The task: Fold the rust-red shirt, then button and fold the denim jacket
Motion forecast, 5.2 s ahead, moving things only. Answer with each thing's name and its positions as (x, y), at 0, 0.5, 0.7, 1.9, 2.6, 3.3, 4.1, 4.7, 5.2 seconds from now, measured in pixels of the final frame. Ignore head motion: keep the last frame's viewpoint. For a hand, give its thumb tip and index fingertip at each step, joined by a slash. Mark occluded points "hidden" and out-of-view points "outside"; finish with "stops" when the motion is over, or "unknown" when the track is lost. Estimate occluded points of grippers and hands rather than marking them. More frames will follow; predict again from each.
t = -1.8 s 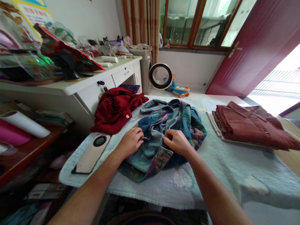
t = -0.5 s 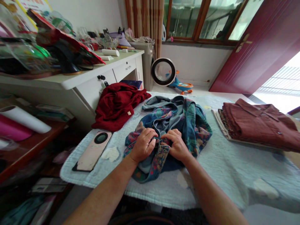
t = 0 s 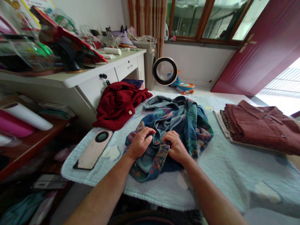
left hand: (152, 137)/(156, 134) (152, 145)/(158, 138) (150, 144)/(157, 136) (155, 141)/(157, 141) (157, 144)/(158, 142) (161, 150)/(162, 143) (163, 147)/(161, 143) (161, 144)/(161, 140) (161, 142)/(161, 140)
right hand: (163, 145)/(163, 145) (162, 145)/(159, 144) (162, 145)/(157, 143) (162, 143)/(159, 140) (163, 145)/(161, 144) (165, 145)/(163, 144) (164, 144)/(162, 144) (163, 143)/(162, 142) (163, 141)/(164, 139)

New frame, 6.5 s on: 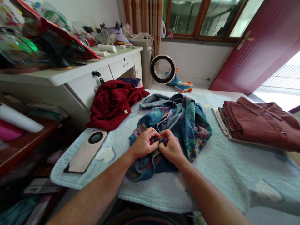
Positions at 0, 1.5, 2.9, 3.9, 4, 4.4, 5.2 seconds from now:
right hand: (162, 144)/(160, 137) (162, 144)/(162, 146) (160, 140)/(165, 144) stops

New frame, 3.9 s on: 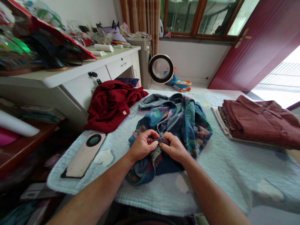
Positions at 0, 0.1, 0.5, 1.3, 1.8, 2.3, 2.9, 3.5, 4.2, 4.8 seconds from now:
blue floral denim jacket: (169, 131) (169, 131) (169, 132) (169, 132) (168, 132) (168, 132) (166, 137) stops
left hand: (159, 143)/(158, 138) (159, 143)/(157, 138) (160, 143)/(157, 140) (160, 142)/(158, 142) (151, 143)/(158, 132) (153, 142)/(161, 133) (141, 159)/(150, 156) (156, 141)/(159, 142) (160, 141)/(160, 141) (164, 136)/(162, 136)
right hand: (161, 144)/(165, 145) (160, 143)/(164, 144) (160, 143)/(165, 145) (161, 143)/(165, 143) (169, 143)/(167, 142) (167, 136)/(167, 134) (167, 140)/(160, 135) (170, 140)/(161, 136) (168, 138)/(163, 138) (164, 139)/(162, 138)

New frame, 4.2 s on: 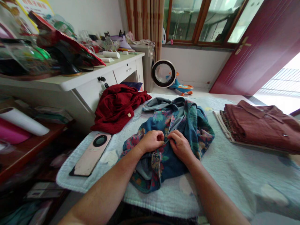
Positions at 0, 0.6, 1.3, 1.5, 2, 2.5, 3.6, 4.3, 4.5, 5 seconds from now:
left hand: (163, 143)/(163, 143) (168, 138)/(166, 138) (168, 138)/(164, 135) (168, 138)/(164, 136) (171, 144)/(167, 136) (166, 141)/(166, 142) stops
right hand: (171, 140)/(167, 140) (168, 141)/(165, 140) (168, 139)/(163, 137) (168, 139)/(163, 137) (169, 139)/(165, 139) (168, 139)/(165, 140) (170, 140)/(168, 142) (170, 140)/(172, 137) (168, 140)/(170, 139) (165, 142)/(167, 144)

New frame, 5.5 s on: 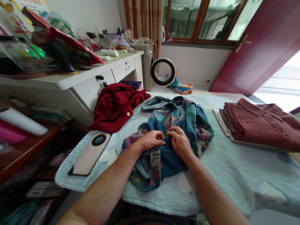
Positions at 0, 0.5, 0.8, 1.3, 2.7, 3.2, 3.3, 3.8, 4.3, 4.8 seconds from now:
left hand: (168, 145)/(164, 141) (166, 144)/(163, 144) (165, 145)/(162, 143) (167, 131)/(172, 131) (176, 130)/(172, 129) (177, 126)/(173, 126) (177, 126)/(173, 126) (178, 126)/(173, 125) (177, 132)/(174, 126) (175, 130)/(175, 131)
right hand: (174, 137)/(166, 135) (177, 136)/(173, 137) (178, 126)/(174, 127) (178, 130)/(173, 130) (178, 131)/(174, 131) (177, 128)/(174, 129) (177, 128)/(174, 128) (177, 129)/(171, 125) (176, 128)/(172, 128) (178, 129)/(174, 130)

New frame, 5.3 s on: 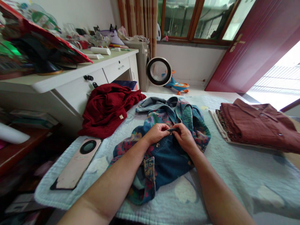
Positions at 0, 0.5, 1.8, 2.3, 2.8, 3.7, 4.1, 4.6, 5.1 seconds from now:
left hand: (172, 134)/(171, 133) (171, 129)/(168, 131) (161, 108)/(158, 105) (162, 101)/(161, 99) (150, 107)/(149, 105) (169, 95)/(158, 83) (176, 105)/(178, 98) (178, 102)/(181, 93) (184, 122)/(183, 118)
right hand: (174, 131)/(173, 129) (169, 132)/(170, 132) (184, 125)/(180, 124) (185, 126)/(182, 125) (186, 126)/(184, 124) (184, 126)/(181, 125) (187, 123)/(189, 113) (201, 124)/(199, 118) (190, 126)/(185, 123)

